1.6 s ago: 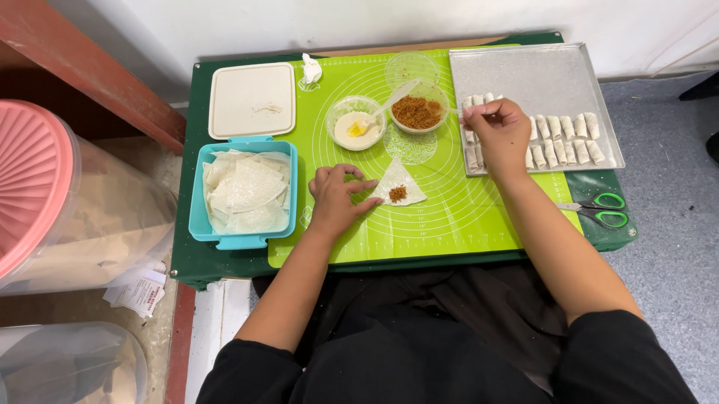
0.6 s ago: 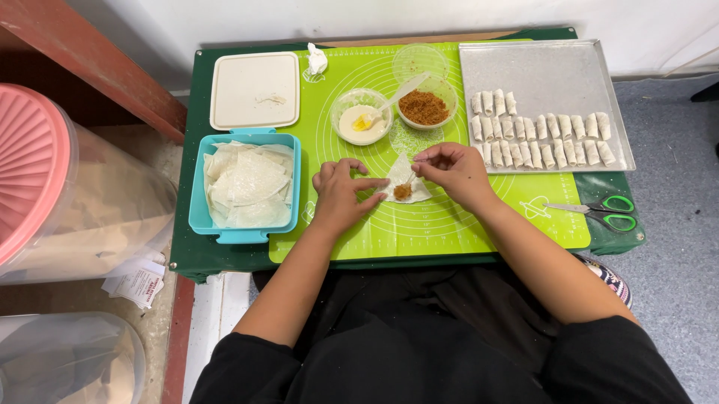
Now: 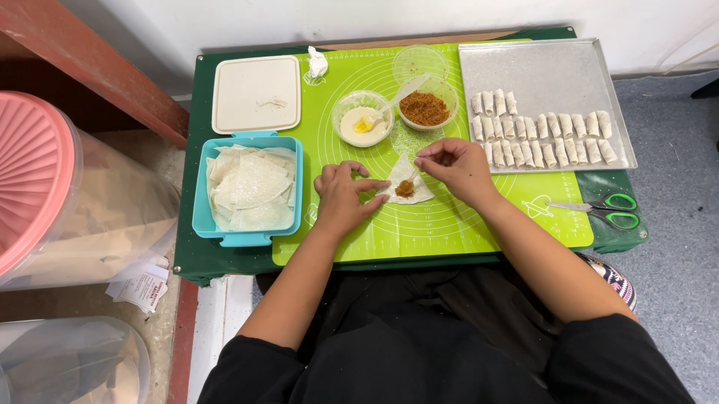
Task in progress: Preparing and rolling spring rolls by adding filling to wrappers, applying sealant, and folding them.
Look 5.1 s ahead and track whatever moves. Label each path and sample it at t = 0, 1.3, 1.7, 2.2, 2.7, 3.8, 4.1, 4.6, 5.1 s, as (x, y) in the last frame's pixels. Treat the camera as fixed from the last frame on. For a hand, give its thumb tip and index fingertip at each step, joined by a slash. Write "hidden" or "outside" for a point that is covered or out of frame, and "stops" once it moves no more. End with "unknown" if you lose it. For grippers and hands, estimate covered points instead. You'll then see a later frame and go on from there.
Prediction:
pastry brush with yellow bristles: (390, 104) (390, 104) (390, 104) (390, 104) (386, 99) (417, 123) (421, 111) (421, 107) (427, 104)
small clear plastic spoon: (413, 176) (424, 180) (417, 181) (456, 89) stops
left hand: (384, 197)/(385, 186) (383, 198)/(384, 189) (383, 199)/(385, 189) (370, 179)/(370, 165) (353, 142)/(320, 127) (346, 135)/(332, 116) stops
right hand: (418, 164)/(420, 155) (423, 166)/(422, 160) (419, 167)/(417, 163) (453, 82)/(462, 61) (395, 94)/(397, 73) (444, 118)/(440, 127) (458, 97)/(451, 107) (459, 77)/(450, 88) (461, 64)/(456, 79)

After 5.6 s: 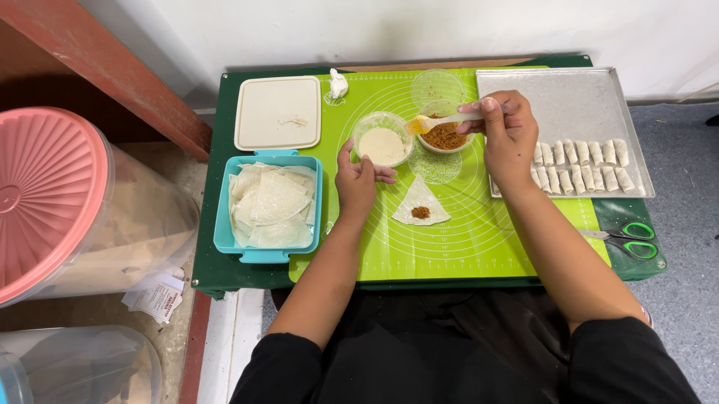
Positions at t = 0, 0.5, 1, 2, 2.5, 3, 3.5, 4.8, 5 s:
pastry brush with yellow bristles: (452, 119) (463, 144) (463, 169) (465, 170) (464, 173) (468, 169) (463, 173) (471, 172) (464, 174)
left hand: (364, 159)/(352, 140) (373, 158)/(338, 137) (415, 200)/(368, 134) (414, 202)/(368, 139) stops
right hand: (493, 99)/(484, 106) (521, 133)/(511, 138) (512, 150)/(503, 154) (504, 159)/(495, 164) (502, 162)/(494, 166) (522, 160)/(513, 162) (510, 161)/(503, 165) (518, 162)/(509, 165) (500, 164)/(492, 169)

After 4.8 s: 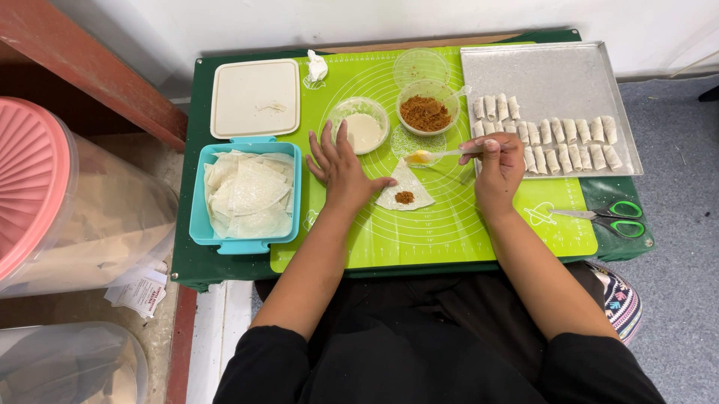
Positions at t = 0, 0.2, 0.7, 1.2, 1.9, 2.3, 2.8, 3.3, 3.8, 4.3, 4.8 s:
pastry brush with yellow bristles: (449, 154) (443, 156) (443, 157) (442, 133) (388, 129) stops
left hand: (395, 186)/(344, 125) (395, 186)/(344, 125) (394, 186)/(345, 125) (377, 141)/(340, 106) (368, 199)/(359, 193) (377, 204)/(366, 200) (381, 205)/(372, 203) (386, 198)/(379, 199) (390, 198)/(384, 198) (396, 197)/(390, 198) (398, 197)/(395, 198)
right hand: (497, 142)/(488, 145) (479, 144)/(471, 150) (479, 145)/(471, 150) (504, 118)/(491, 121) (441, 186)/(449, 188) (431, 202)/(441, 205) (420, 204)/(428, 200) (415, 205)/(419, 201) (408, 209)/(412, 205) (411, 205)/(411, 201) (414, 207)/(410, 203)

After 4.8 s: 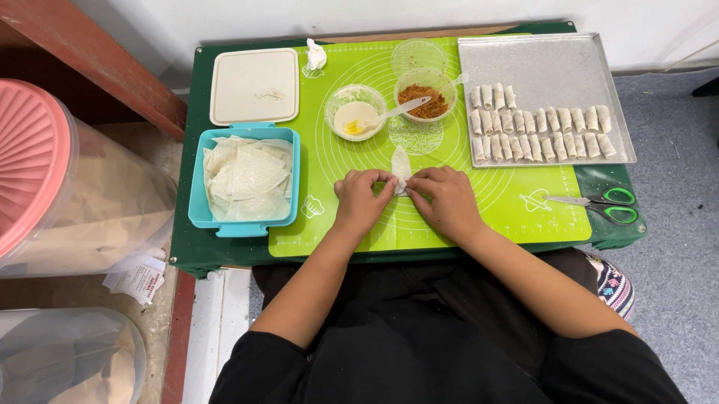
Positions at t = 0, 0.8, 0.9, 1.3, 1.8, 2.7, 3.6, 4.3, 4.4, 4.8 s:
left hand: (396, 181)/(393, 182) (394, 206)/(403, 194) (395, 209)/(402, 195) (401, 222)/(399, 190) (400, 221)/(399, 189) (403, 207)/(389, 175) (396, 199)/(393, 196) (396, 191)/(392, 190) stops
right hand: (411, 191)/(408, 187) (418, 192)/(408, 185) (418, 194)/(409, 187) (424, 188)/(413, 183) (428, 173)/(411, 163) (421, 192)/(409, 191) (420, 197)/(411, 190) (410, 191)/(412, 187) (411, 190)/(412, 187) (410, 185)/(412, 186)

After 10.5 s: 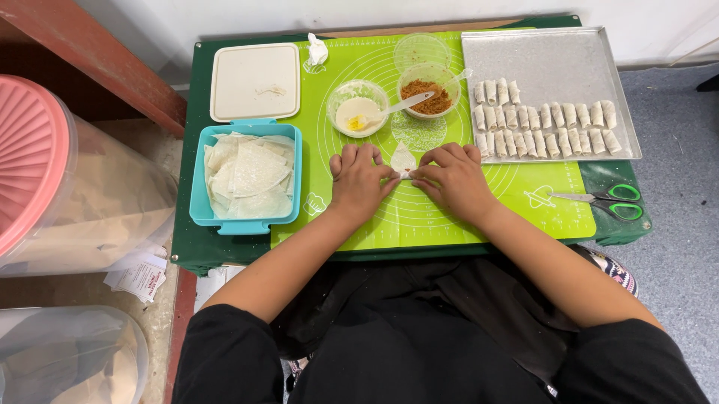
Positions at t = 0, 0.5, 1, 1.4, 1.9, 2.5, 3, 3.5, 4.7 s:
left hand: (394, 181)/(391, 179) (394, 175)/(390, 174) (392, 172)/(389, 171) (393, 171)/(393, 167) (397, 178)/(394, 168) (391, 170)/(390, 167) stops
right hand: (415, 180)/(418, 177) (415, 173)/(417, 171) (416, 166)/(419, 164) (415, 163)/(414, 158) (413, 168)/(417, 164) stops

